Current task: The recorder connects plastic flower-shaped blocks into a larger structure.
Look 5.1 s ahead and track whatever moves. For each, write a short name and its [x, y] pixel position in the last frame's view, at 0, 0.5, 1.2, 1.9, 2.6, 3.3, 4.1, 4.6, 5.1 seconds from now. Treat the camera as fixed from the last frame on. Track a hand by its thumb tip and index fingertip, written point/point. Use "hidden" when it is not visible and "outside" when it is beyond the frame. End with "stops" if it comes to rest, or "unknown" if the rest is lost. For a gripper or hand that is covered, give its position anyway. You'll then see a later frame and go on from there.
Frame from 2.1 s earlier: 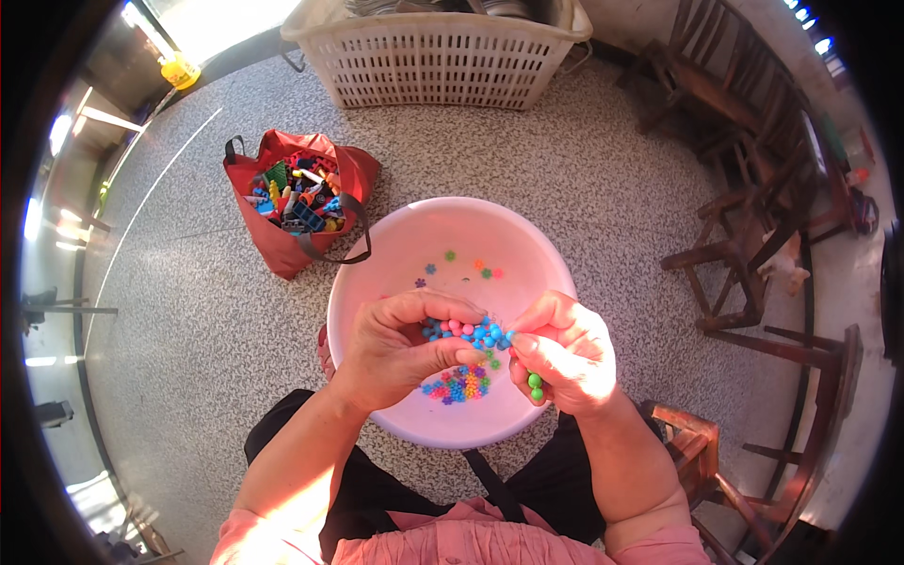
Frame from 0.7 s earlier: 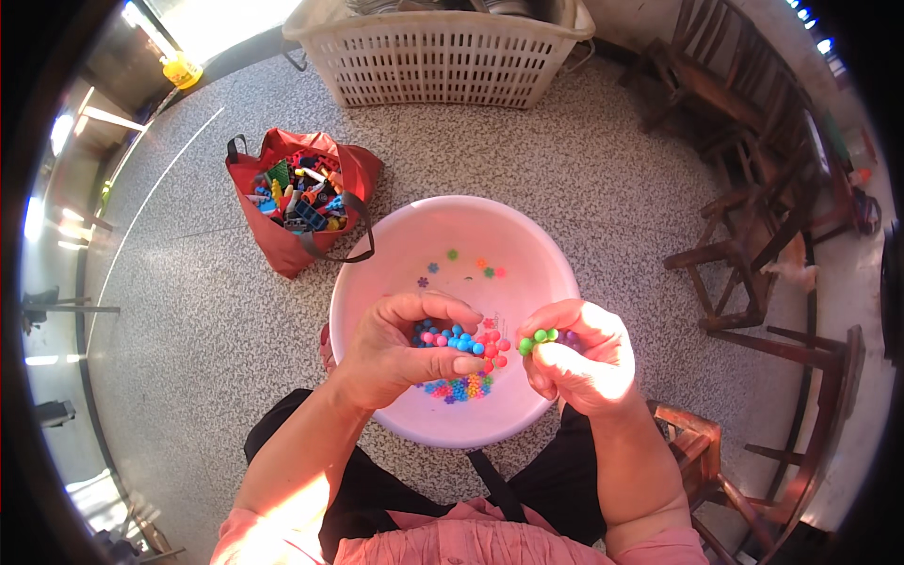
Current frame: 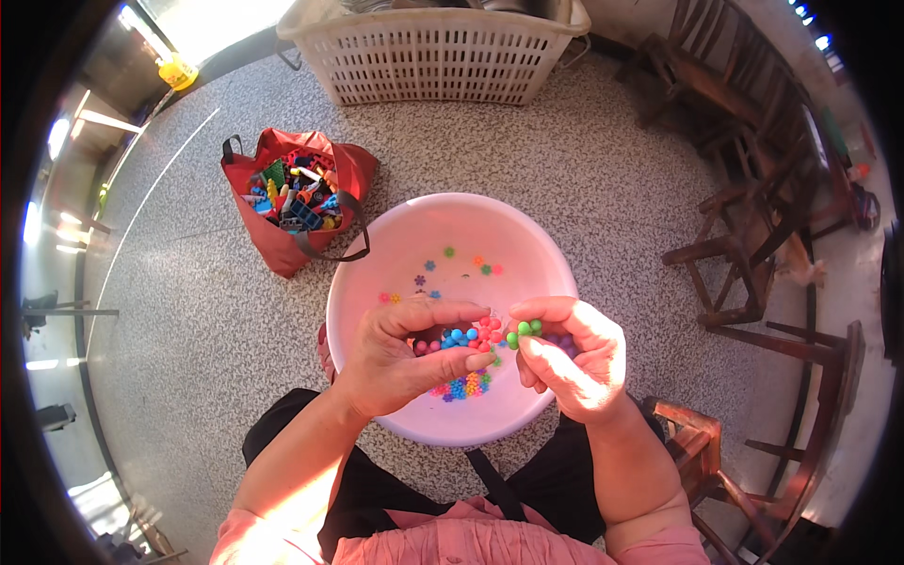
multicolored flower block structure: [456, 339] [455, 345] [457, 337] [457, 334] [472, 345] [468, 342] [474, 338] [462, 352] [471, 359]
light green flower block: [523, 333] [515, 332] [498, 327] [478, 316] [492, 348] [486, 344] [472, 349] [463, 352] [471, 358]
orange flower block: hidden hidden hidden [529, 305] [519, 343] [500, 336] [484, 326] [485, 347] [493, 358]
purple flower block: [562, 342] [560, 344] hidden hidden hidden hidden [552, 304] [537, 327] [523, 341]
left hand: [480, 358]/[482, 316] [479, 368]/[481, 325] [476, 356]/[476, 316] [461, 349]/[479, 303] [482, 370]/[494, 325] [479, 362]/[485, 322] [467, 337]/[492, 313] [496, 383]/[497, 331] [492, 388]/[502, 330]
right hand: [523, 349]/[518, 321] [519, 346]/[514, 325] [510, 342]/[497, 309] [543, 300]/[532, 282] [521, 357]/[517, 323] [519, 349]/[506, 319] [546, 313]/[534, 290] [543, 337]/[530, 307] [534, 353]/[525, 325]

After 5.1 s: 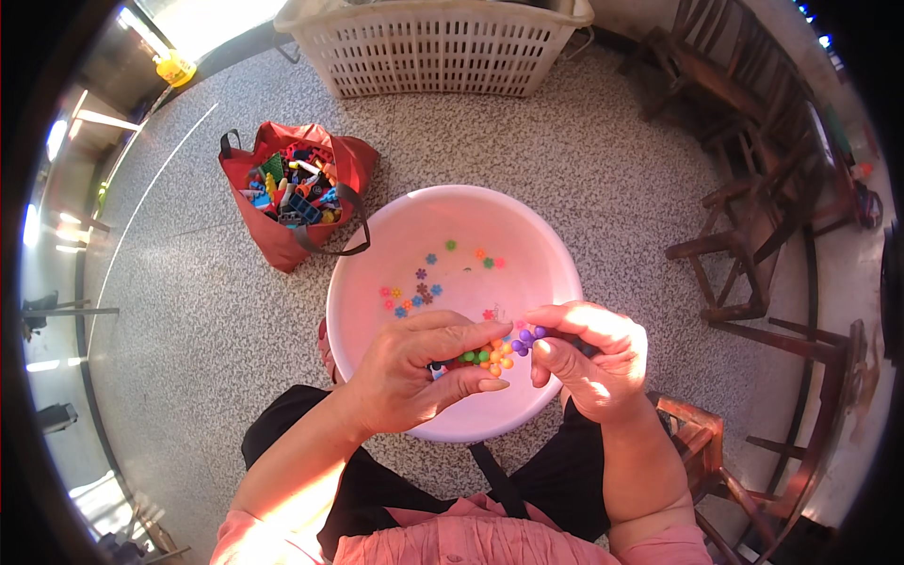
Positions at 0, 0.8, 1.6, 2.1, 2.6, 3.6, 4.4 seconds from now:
multicolored flower block structure: [473, 357] [474, 346] [465, 347] [478, 360] [481, 353] [333, 311] [375, 304]
light green flower block: [473, 356] [473, 345] [467, 353] [464, 358] [418, 343] [330, 311] [372, 305]
orange flower block: [496, 356] [494, 349] [470, 346] [481, 360] [478, 350] [325, 293] [378, 281]
purple flower block: [527, 339] [510, 338] [493, 338] [502, 357] [499, 351] [322, 275] [371, 253]
blue flower block: hidden hidden [540, 314] [519, 355] [511, 343] [316, 250] [374, 228]
left hand: [495, 387]/[505, 327] [493, 369]/[502, 323] [480, 365]/[494, 321] [495, 386]/[501, 333] [490, 374]/[498, 331] [286, 269]/[339, 251] [343, 274]/[379, 260]
right hand: [538, 351]/[529, 322] [540, 337]/[524, 313] [548, 317]/[532, 283] [526, 362]/[522, 337] [527, 354]/[521, 331] [472, 340]/[461, 322] [455, 311]/[440, 281]

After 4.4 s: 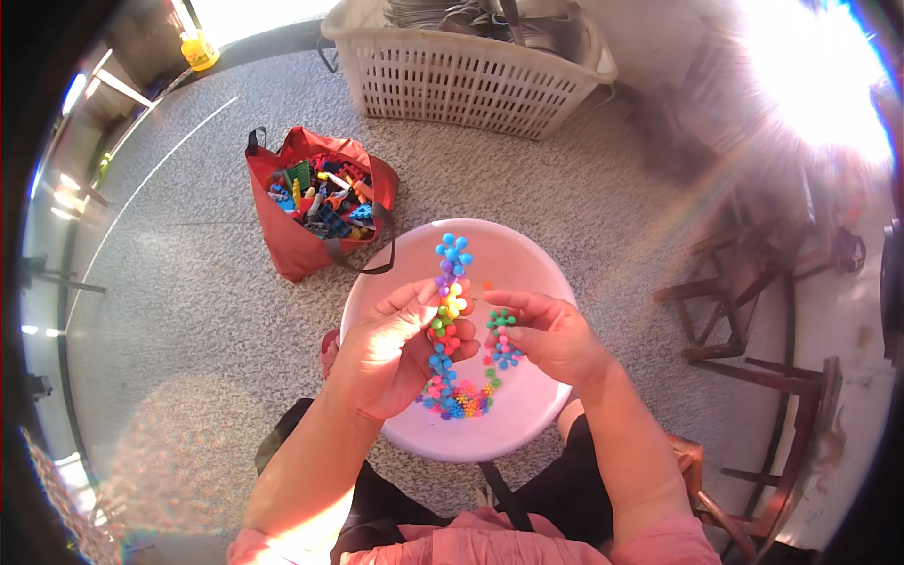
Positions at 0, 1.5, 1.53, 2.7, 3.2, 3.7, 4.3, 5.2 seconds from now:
multicolored flower block structure: [446, 322] [518, 360] [519, 361] [523, 355] [533, 362] [535, 364] [507, 351] [533, 367]
light green flower block: [444, 322] [521, 365] [521, 365] [519, 355] [528, 360] [521, 361] [511, 361] hidden
orange flower block: [452, 301] [516, 358] [517, 358] [523, 351] [538, 362] [539, 365] [501, 343] [537, 371]
purple flower block: [448, 275] [525, 338] [527, 339] [529, 333] [543, 343] [544, 346] [517, 323] [530, 352]
blue flower block: [453, 253] [532, 321] [534, 323] [546, 324] [562, 335] [564, 337] [516, 296] [538, 337]
dark green flower block: [500, 321] [547, 367] [546, 368] hidden [543, 377] [546, 377] [588, 345] [566, 381]
pink flower block: [503, 340] [571, 370] [568, 372] hidden hidden hidden hidden [590, 387]
blue flower block: [506, 356] [593, 372] [590, 373] hidden hidden hidden hidden hidden
left hand: [421, 291]/[452, 282] [503, 367]/[506, 342] [504, 367]/[507, 344] [508, 362]/[511, 341] [523, 373]/[527, 353] [520, 379]/[525, 354] [485, 350]/[498, 335] [516, 373]/[520, 335]
right hand: [502, 334]/[485, 306] [560, 381]/[569, 356] [562, 379]/[568, 358] [541, 368]/[546, 362] [557, 375]/[563, 371] [558, 373]/[567, 367] [598, 345]/[603, 341] [560, 404]/[576, 371]

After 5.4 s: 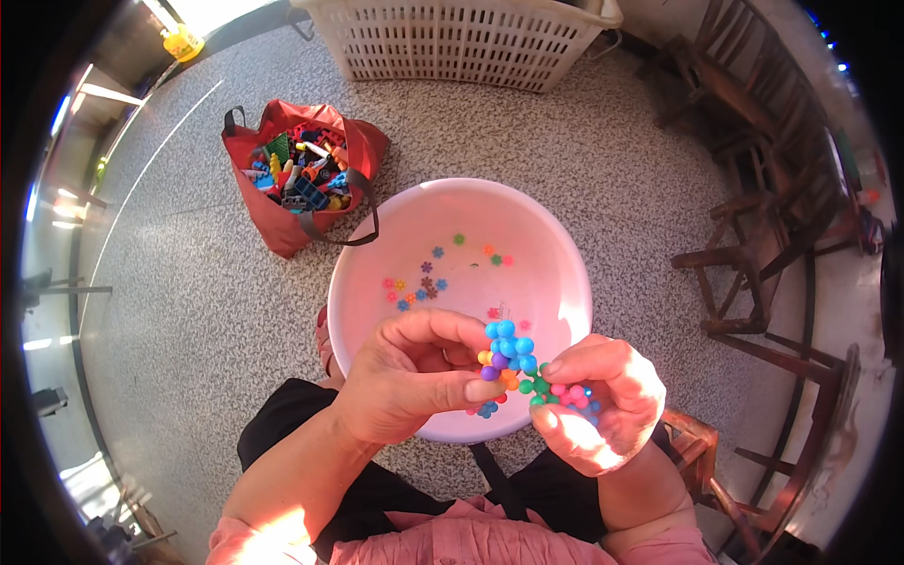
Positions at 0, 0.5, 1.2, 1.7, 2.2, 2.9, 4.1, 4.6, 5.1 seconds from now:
multicolored flower block structure: [501, 370] [498, 367] [503, 366] [493, 364] [479, 390] [470, 385] [494, 368] [495, 361] [425, 287]
orange flower block: [497, 370] [486, 363] [489, 360] [473, 354] [446, 390] [451, 382] [469, 372] [473, 366] [400, 287]
purple flower block: [494, 364] [509, 359] [510, 357] [488, 350] [462, 393] [454, 378] [487, 362] [494, 357] [415, 267]
blue flower block: [510, 346] [519, 335] [524, 335] [498, 323] [463, 370] [459, 351] [484, 332] [490, 329] [408, 238]
dark green flower block: [540, 387] [523, 377] [521, 376] [510, 367] [491, 395] [484, 392] [507, 364] [513, 355] [439, 275]
pink flower block: [569, 394] [551, 380] [551, 373] [540, 371] [515, 392] [511, 399] [536, 353] [531, 337] [468, 258]
blue flower block: [586, 405] [571, 391] [573, 385] [569, 384] [546, 398] [583, 375] [546, 391] [528, 363] [462, 285]
left hand: [481, 397]/[484, 336] [479, 388]/[483, 356] [484, 378]/[490, 353] [470, 382]/[479, 312] [487, 433]/[509, 372] [467, 431]/[504, 353] [487, 404]/[502, 324] [493, 396]/[502, 325] [427, 305]/[447, 258]
right hand: [532, 413]/[554, 375] [523, 402]/[538, 366] [519, 399]/[532, 364] [557, 416]/[553, 348] [550, 430]/[540, 361] [590, 398]/[579, 346] [543, 405]/[562, 378] [541, 377]/[536, 356] [535, 317]/[538, 287]

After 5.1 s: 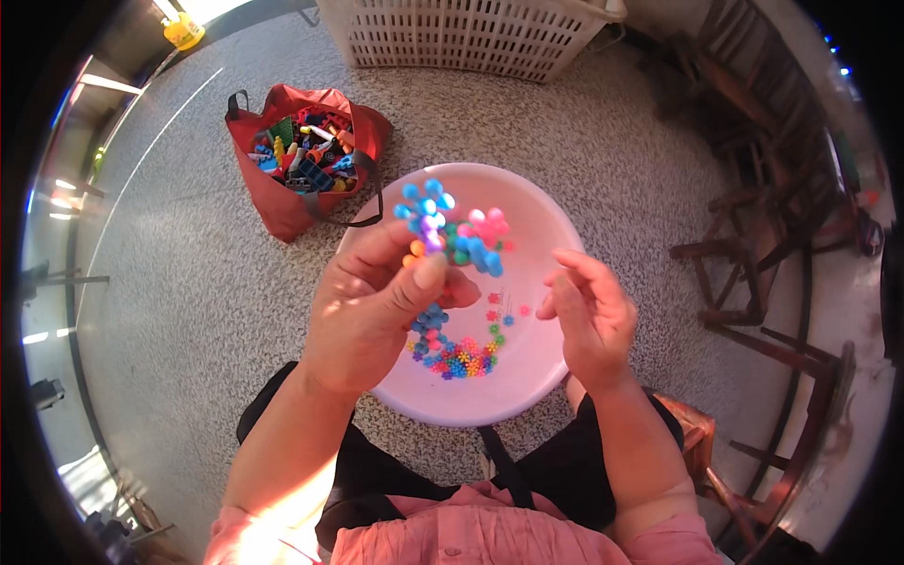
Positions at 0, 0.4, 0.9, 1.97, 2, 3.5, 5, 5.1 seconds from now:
multicolored flower block structure: [441, 254] [375, 245] [378, 286] [456, 325] [461, 323] [491, 339] [523, 390] [520, 391]
light green flower block: hidden [367, 269] [371, 313] hidden hidden hidden hidden hidden
orange flower block: [415, 254] [360, 224] [368, 278] [435, 330] [441, 327] hidden hidden hidden
purple flower block: [431, 234] [347, 204] [364, 265] [434, 333] [439, 328] [467, 343] [516, 369] [515, 369]
blue flower block: [424, 205] [344, 175] [364, 226] [423, 306] [428, 302] [464, 343] [526, 352] [527, 353]
dark green flower block: [455, 243] [378, 229] [395, 280] [473, 319] [479, 317] [498, 330] [519, 395] [516, 395]
pink flower block: [484, 226] [418, 201] [435, 261] [504, 315] [509, 313] [527, 321] [556, 402] [552, 404]
blue flower block: [477, 253] [400, 228] [417, 297] [491, 351] [496, 348] [519, 354] [528, 413] [523, 413]
yellow flower block: hidden hidden hidden [574, 368] [576, 369] [547, 368] [529, 452] [521, 452]
orange flower block: hidden hidden hidden [616, 371] [619, 372] hidden [602, 317] [606, 325]
left hand: [444, 271]/[462, 227] [330, 231]/[382, 203] [331, 288]/[395, 242] [464, 368]/[473, 283] [468, 367]/[474, 281] [503, 377]/[497, 302] [495, 374]/[528, 349] [493, 378]/[534, 343]
right hand: [544, 293]/[547, 263] [479, 356]/[471, 343] [467, 375]/[465, 370] [551, 396]/[588, 321] [552, 402]/[586, 328] [536, 397]/[559, 362] [603, 335]/[602, 288] [603, 342]/[609, 305]

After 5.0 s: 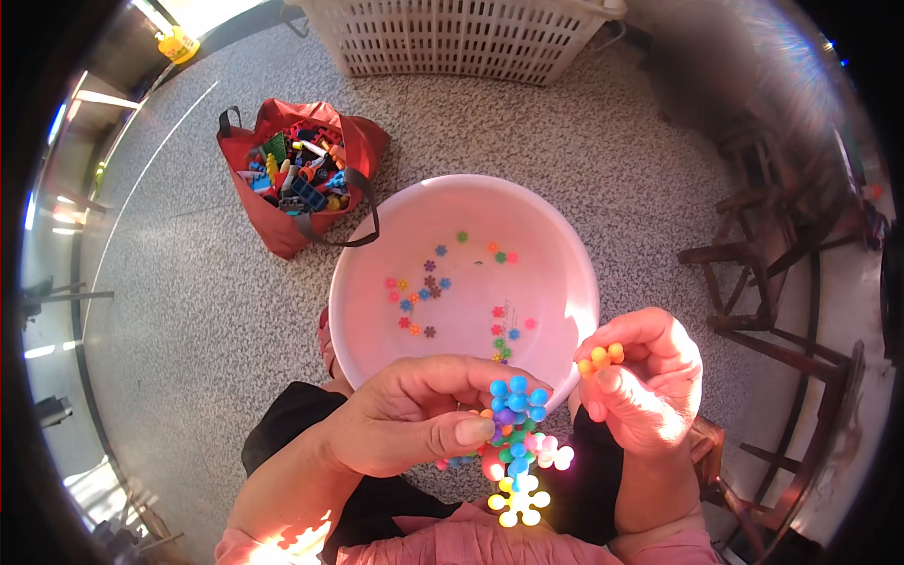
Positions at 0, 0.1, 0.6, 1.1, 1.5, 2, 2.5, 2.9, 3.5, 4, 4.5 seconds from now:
multicolored flower block structure: [514, 438] [511, 439] [526, 432] [520, 425] [510, 421] [514, 420] [488, 416] [493, 430] [504, 434] stops
orange flower block: hidden hidden hidden hidden hidden hidden [449, 406] [454, 418] [467, 422] [466, 418] [465, 414]
purple flower block: [507, 417] [506, 416] [522, 410] [515, 399] [505, 394] [506, 390] [461, 403] [470, 415] [484, 420] [483, 416] [483, 411]
blue flower block: [518, 400] [519, 400] [537, 393] [530, 383] [515, 381] [519, 374] [466, 371] [480, 386] [499, 392] stops
dark green flower block: [510, 444] [507, 443] [516, 439] [510, 428] [500, 424] [502, 423] [488, 418] [489, 434] [506, 438] [504, 436] [502, 431]
pink flower block: [548, 451] [544, 453] [552, 450] [543, 444] [533, 439] [539, 431] [522, 422] [527, 440] [534, 451] [529, 448] [523, 442]
blue flower block: [518, 462] [514, 461] [525, 451] [516, 445] [507, 442] [514, 438] [494, 442] [497, 455] [504, 462] [502, 458] [500, 455]
yellow flower block: [518, 500] [511, 500] [519, 490] [510, 480] [503, 473] [510, 469] [502, 480] [502, 492] [504, 498] [502, 493] [498, 484]
orange flower block: [600, 359] [604, 369] [575, 401] [559, 399] [537, 389] [549, 382] [504, 371] [517, 390] [534, 401] [532, 398] [529, 395]
yellow flower block: hidden hidden hidden hidden hidden hidden [611, 357] [596, 382] [570, 421] [554, 438] [537, 440]
left hand: [483, 428]/[522, 391] [482, 429]/[528, 386] [496, 421]/[540, 379] [489, 414]/[529, 379] [485, 413]/[516, 383] [487, 405]/[521, 366] [474, 448]/[492, 364] [473, 458]/[497, 392] [488, 461]/[521, 399] [483, 461]/[515, 401] [489, 449]/[515, 405]
right hand: [600, 378]/[601, 327] [600, 387]/[608, 348] [559, 417]/[579, 393] [569, 406]/[564, 385] [558, 398]/[553, 380] [562, 396]/[568, 343] [609, 353]/[587, 324] [604, 389]/[589, 362] [581, 426]/[575, 394] [556, 437]/[558, 416] [567, 438]/[555, 423]

